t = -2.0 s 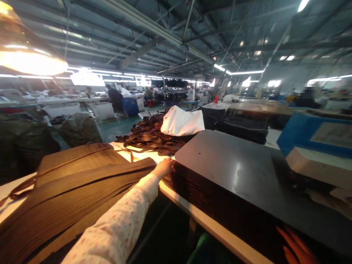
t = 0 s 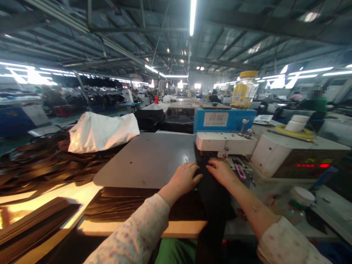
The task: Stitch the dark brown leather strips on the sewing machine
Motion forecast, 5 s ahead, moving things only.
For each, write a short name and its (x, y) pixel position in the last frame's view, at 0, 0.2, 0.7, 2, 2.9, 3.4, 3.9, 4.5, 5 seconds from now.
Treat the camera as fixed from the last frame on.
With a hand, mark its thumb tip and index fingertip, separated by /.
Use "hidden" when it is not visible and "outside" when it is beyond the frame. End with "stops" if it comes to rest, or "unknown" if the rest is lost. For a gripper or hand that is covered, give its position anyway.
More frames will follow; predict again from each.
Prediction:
dark brown leather strip: (216, 209) (217, 210) (218, 209) (217, 202) (213, 194) (211, 189) (208, 183) (204, 172) (190, 148)
left hand: (202, 176)/(201, 170) (202, 175)/(201, 168) (202, 173)/(202, 167) (202, 171)/(202, 165) (202, 171)/(202, 165) (202, 170)/(202, 164) (201, 170)/(202, 164) (202, 171)/(202, 164) (199, 169)/(202, 163)

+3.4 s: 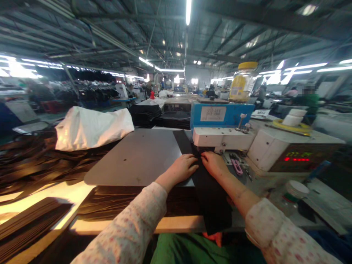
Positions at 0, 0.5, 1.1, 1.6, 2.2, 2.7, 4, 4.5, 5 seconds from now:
dark brown leather strip: (208, 185) (205, 178) (200, 168) (187, 144) (178, 136) (175, 136) (178, 158) (179, 157) (182, 159)
left hand: (198, 166)/(199, 160) (198, 167)/(199, 160) (199, 167)/(199, 160) (196, 165)/(198, 159) (186, 151)/(189, 150) (185, 157)/(183, 156) (174, 195)/(180, 188) (177, 202)/(184, 190) (179, 197)/(187, 185)
right hand: (202, 157)/(200, 156) (202, 157)/(200, 156) (202, 157)/(200, 156) (203, 157)/(200, 157) (203, 156)/(201, 158) (206, 163)/(201, 161) (204, 204)/(196, 202) unknown

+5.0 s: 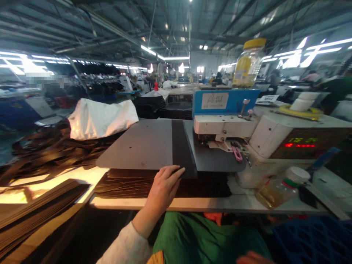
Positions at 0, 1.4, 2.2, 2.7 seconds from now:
dark brown leather strip: (181, 145) (179, 129) (179, 132) (181, 134)
left hand: (179, 179)/(186, 169) (191, 145)/(195, 141) (191, 152)/(193, 142) (180, 145)/(186, 143)
right hand: (226, 244)/(218, 242) (191, 152)/(192, 159) (192, 155)/(188, 148) (193, 153)/(190, 143)

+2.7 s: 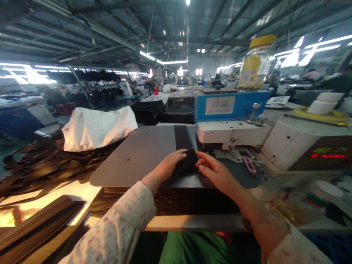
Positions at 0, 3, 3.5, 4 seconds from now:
dark brown leather strip: (184, 144) (167, 223) (165, 221) (163, 198)
left hand: (184, 156)/(191, 154) (86, 224)/(84, 225) (100, 217)/(97, 206) unknown
right hand: (200, 167)/(195, 154) (249, 209)/(245, 210) (252, 216)/(247, 210) (246, 217)/(238, 207)

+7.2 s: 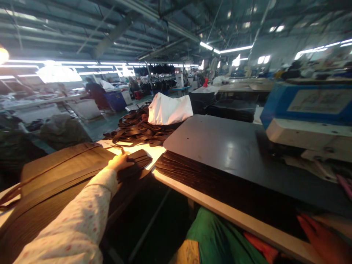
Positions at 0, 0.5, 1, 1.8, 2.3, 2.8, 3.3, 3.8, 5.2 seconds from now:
dark brown leather strip: hidden (91, 174) (239, 211) (278, 188) (283, 215) (284, 212) (288, 213) (290, 212) (282, 203)

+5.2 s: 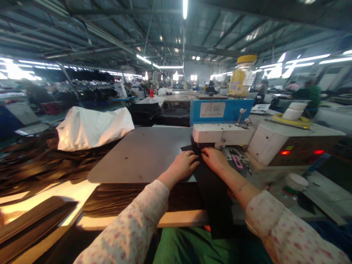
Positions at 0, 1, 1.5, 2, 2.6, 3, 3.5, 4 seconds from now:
dark brown leather strip: (213, 191) (210, 184) (208, 179) (205, 174) (202, 169) (198, 157) (185, 140) (179, 134)

